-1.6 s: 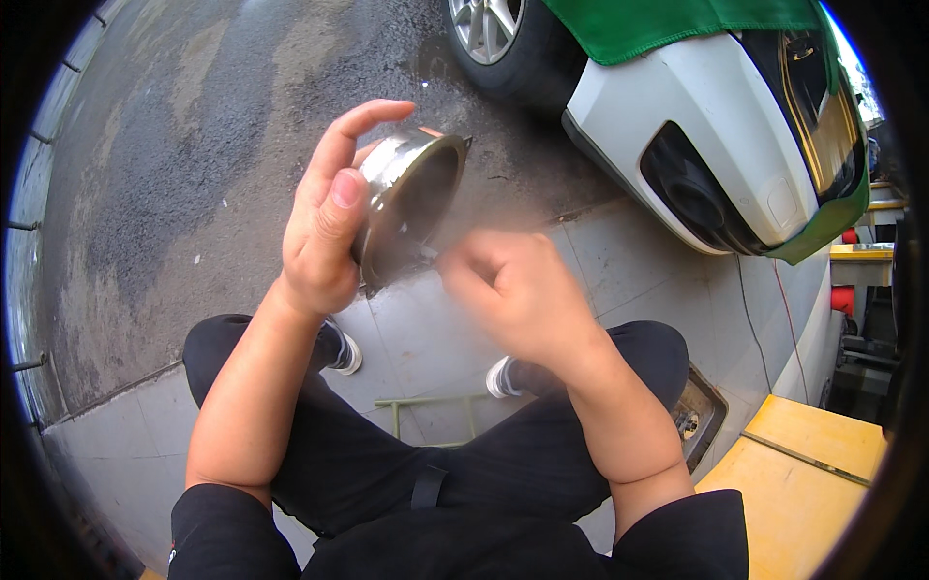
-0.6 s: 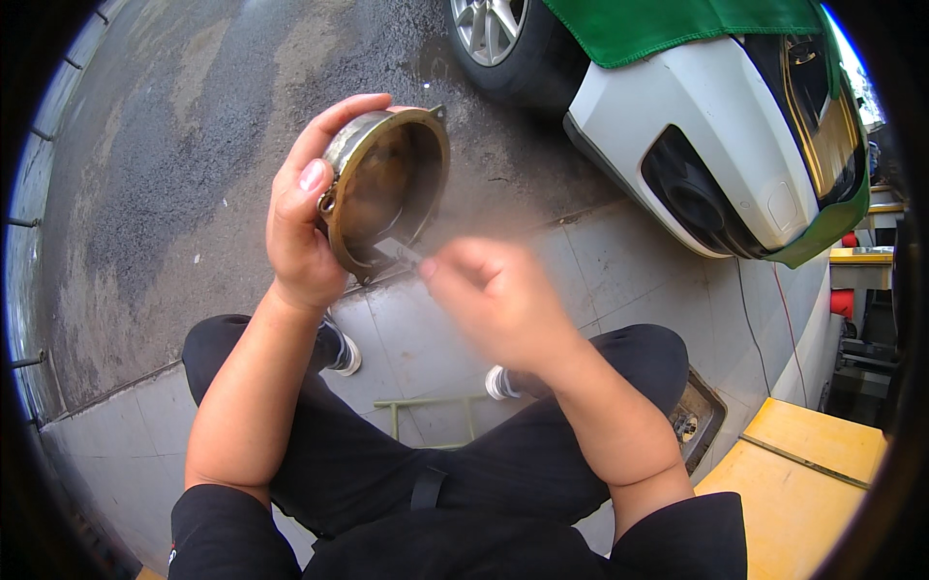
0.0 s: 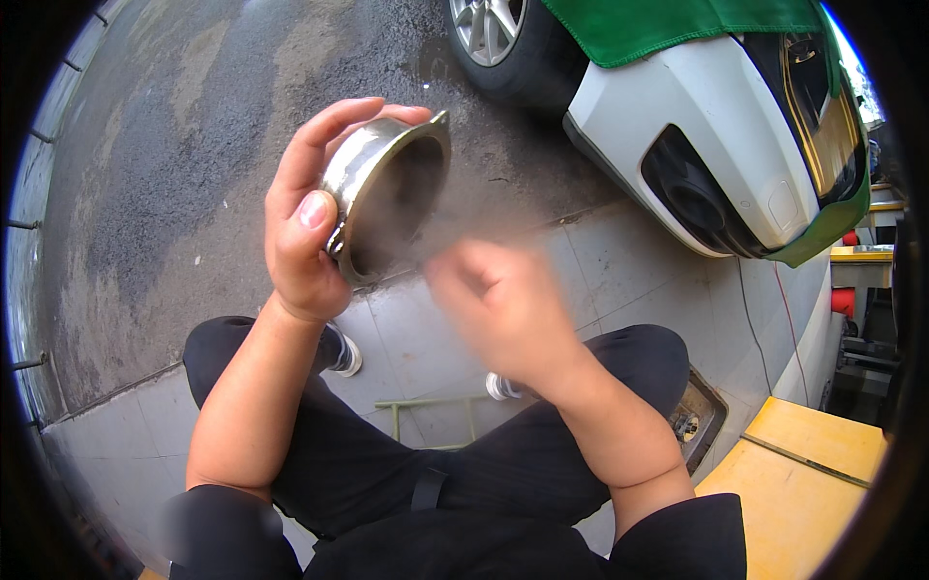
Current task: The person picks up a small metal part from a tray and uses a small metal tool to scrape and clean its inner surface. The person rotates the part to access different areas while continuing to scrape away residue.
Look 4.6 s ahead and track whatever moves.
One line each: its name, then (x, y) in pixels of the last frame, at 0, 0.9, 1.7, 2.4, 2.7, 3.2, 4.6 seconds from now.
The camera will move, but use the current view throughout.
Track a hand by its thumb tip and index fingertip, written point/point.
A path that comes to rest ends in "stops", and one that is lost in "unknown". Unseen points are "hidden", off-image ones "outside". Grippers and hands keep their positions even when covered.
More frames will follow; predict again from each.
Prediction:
round metal cup-shaped cover: (385, 196) (373, 210) (374, 196) (357, 180) (362, 182) (366, 182) (325, 158)
small metal scraper blade: (411, 260) (419, 244) (387, 289) (406, 248) (426, 230) (392, 251) hidden
left hand: (319, 195)/(379, 99) (319, 265)/(332, 88) (297, 226)/(329, 89) (272, 176)/(334, 134) (278, 173)/(340, 133) (287, 175)/(344, 138) (275, 131)/(326, 118)
right hand: (430, 267)/(441, 291) (433, 266)/(442, 285) (415, 298)/(417, 327) (435, 240)/(443, 259) (441, 233)/(445, 253) (415, 257)/(419, 275) (507, 211)/(519, 217)

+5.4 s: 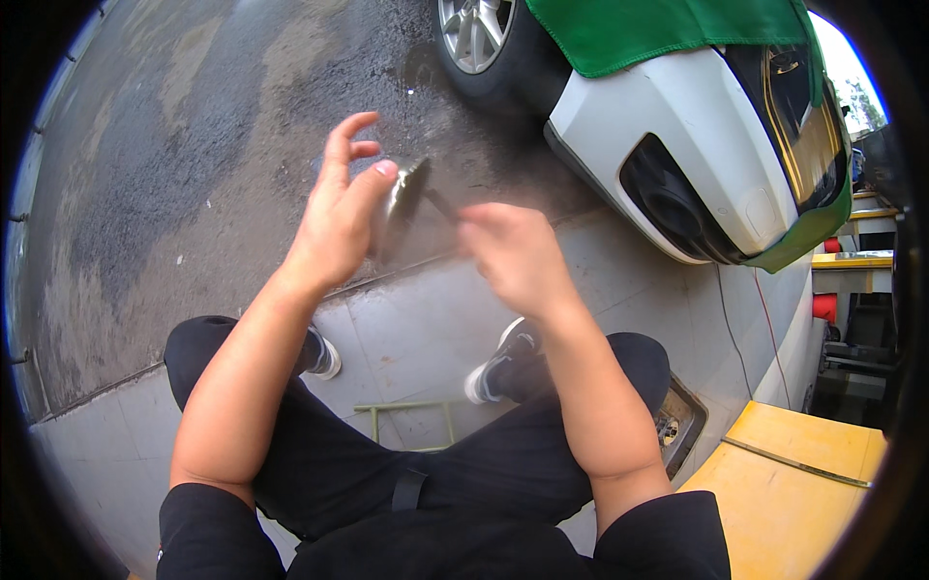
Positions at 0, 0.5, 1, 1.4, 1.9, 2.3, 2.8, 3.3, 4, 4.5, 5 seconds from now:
round metal cup-shaped cover: (398, 212) (407, 221) (374, 199) (375, 209) (378, 222) (387, 240) (388, 238) (385, 236) (386, 239) (390, 240) (398, 242)
small metal scraper blade: (443, 207) (457, 221) (493, 181) (489, 198) (490, 194) (457, 198) (461, 189) (461, 194) (452, 204) (466, 201) (466, 193)
left hand: (383, 169)/(372, 125) (376, 172)/(399, 140) (336, 152)/(385, 154) (331, 156)/(398, 160) (332, 159)/(397, 169) (343, 170)/(406, 182) (338, 170)/(404, 182) (341, 172)/(403, 183) (345, 171)/(408, 184) (329, 183)/(401, 184) (333, 182)/(404, 190)
right hand: (464, 226)/(454, 221) (472, 228)/(467, 215) (520, 208)/(514, 195) (519, 221)/(503, 200) (517, 207)/(507, 195) (487, 213)/(481, 226) (487, 210)/(482, 223) (488, 210)/(485, 224) (484, 219)/(482, 232) (487, 208)/(485, 231) (485, 204)/(484, 229)

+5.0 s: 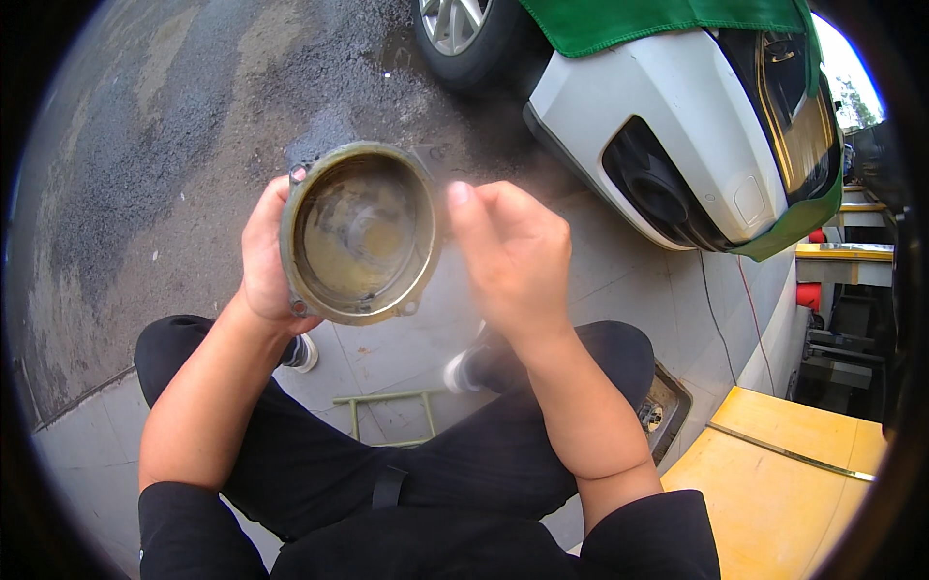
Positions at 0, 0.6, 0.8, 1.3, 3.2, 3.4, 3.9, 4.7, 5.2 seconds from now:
small metal scraper blade: (434, 177) (430, 179) (430, 178) (431, 174) (420, 188) (417, 193) (420, 192) (417, 193) (429, 183)
left hand: (291, 169)/(368, 175) (295, 174)/(366, 178) (282, 176)/(359, 169) (280, 178)/(357, 169) (293, 165)/(355, 163) (297, 168)/(358, 168) (303, 169)/(363, 167) (300, 168)/(355, 165) (285, 173)/(348, 171)
right hand: (454, 188)/(454, 215) (454, 190)/(454, 217) (453, 190)/(452, 220) (456, 187)/(454, 218) (450, 203)/(451, 229) (448, 208)/(451, 231) (447, 209)/(451, 232) (445, 210)/(447, 232) (450, 200)/(450, 232)

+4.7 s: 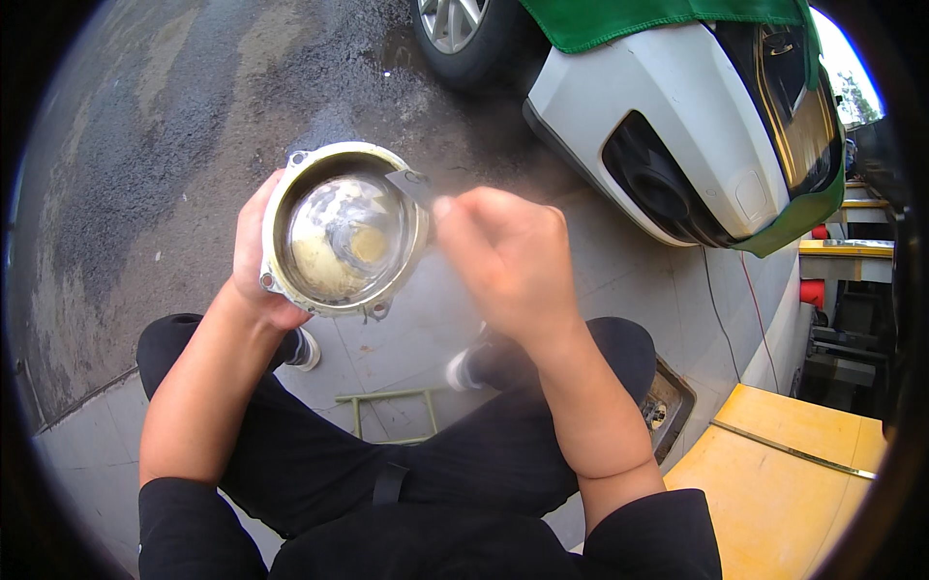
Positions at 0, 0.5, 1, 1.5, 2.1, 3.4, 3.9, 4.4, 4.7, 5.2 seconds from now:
small metal scraper blade: (412, 188) (424, 179) (424, 173) (423, 177) (417, 180) (417, 180) (422, 181) (422, 181) (403, 188) (397, 195)
left hand: (298, 166)/(351, 162) (283, 171)/(345, 168) (280, 172)/(359, 168) (274, 176)/(351, 169) (268, 177)/(354, 165) (270, 177)/(345, 164) (273, 177)/(347, 163) (279, 175)/(344, 170) (272, 174)/(334, 165) (269, 163)/(325, 152)

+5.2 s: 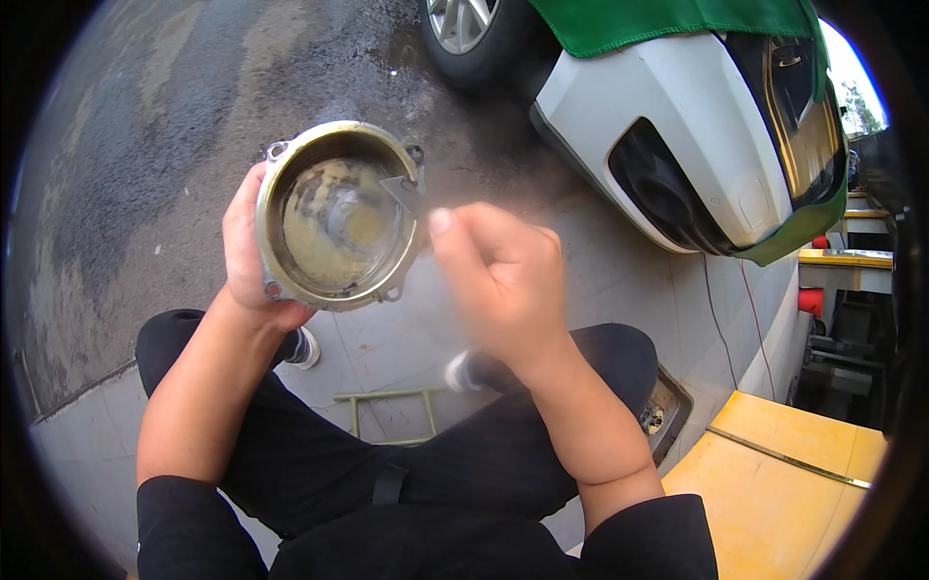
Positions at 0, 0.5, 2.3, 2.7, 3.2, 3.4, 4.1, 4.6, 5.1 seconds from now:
round metal cup-shaped cover: (341, 215) (337, 210) (329, 193) (331, 198) (318, 184) (316, 180) (319, 177) stops
small metal scraper blade: (408, 197) (396, 208) (385, 226) (377, 242) (378, 228) (380, 216) (382, 208) (372, 220) (373, 222)
left hand: (276, 160)/(334, 151) (275, 158)/(325, 148) (274, 152)/(318, 140) (275, 156)/(320, 146) (252, 153)/(297, 132) (250, 151)/(298, 127) (252, 152)/(301, 128) (271, 145)/(315, 130) (263, 147)/(316, 130)
right hand: (442, 212)/(446, 237) (428, 221)/(435, 248) (409, 241)/(422, 267) (401, 251)/(416, 274) (400, 248)/(415, 277) (401, 239)/(413, 268) (404, 227)/(409, 247) (396, 235)/(406, 259) (395, 240)/(404, 260)

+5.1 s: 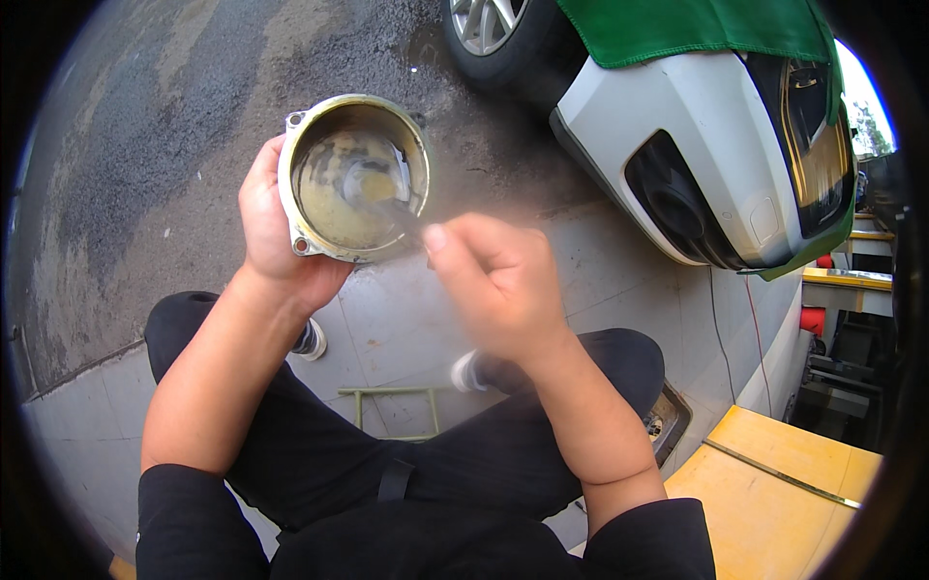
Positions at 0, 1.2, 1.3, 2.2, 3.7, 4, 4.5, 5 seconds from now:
round metal cup-shaped cover: (356, 177) (342, 177) (343, 176) (340, 173) (350, 173) (349, 166) (339, 163) (351, 166)
small metal scraper blade: (405, 219) (410, 205) (410, 204) (411, 194) (393, 217) (405, 203) (360, 269) (383, 237)
left hand: (295, 136)/(352, 123) (268, 147)/(322, 123) (266, 147)/(320, 123) (262, 146)/(314, 122) (261, 150)/(325, 119) (268, 146)/(324, 108) (236, 181)/(284, 53) (275, 219)/(287, 52)
right hand: (428, 238)/(433, 259) (430, 225)/(432, 253) (429, 226)/(429, 251) (431, 214)/(428, 244) (414, 236)/(412, 259) (422, 229)/(418, 253) (387, 285)/(387, 325) (409, 258)/(411, 291)

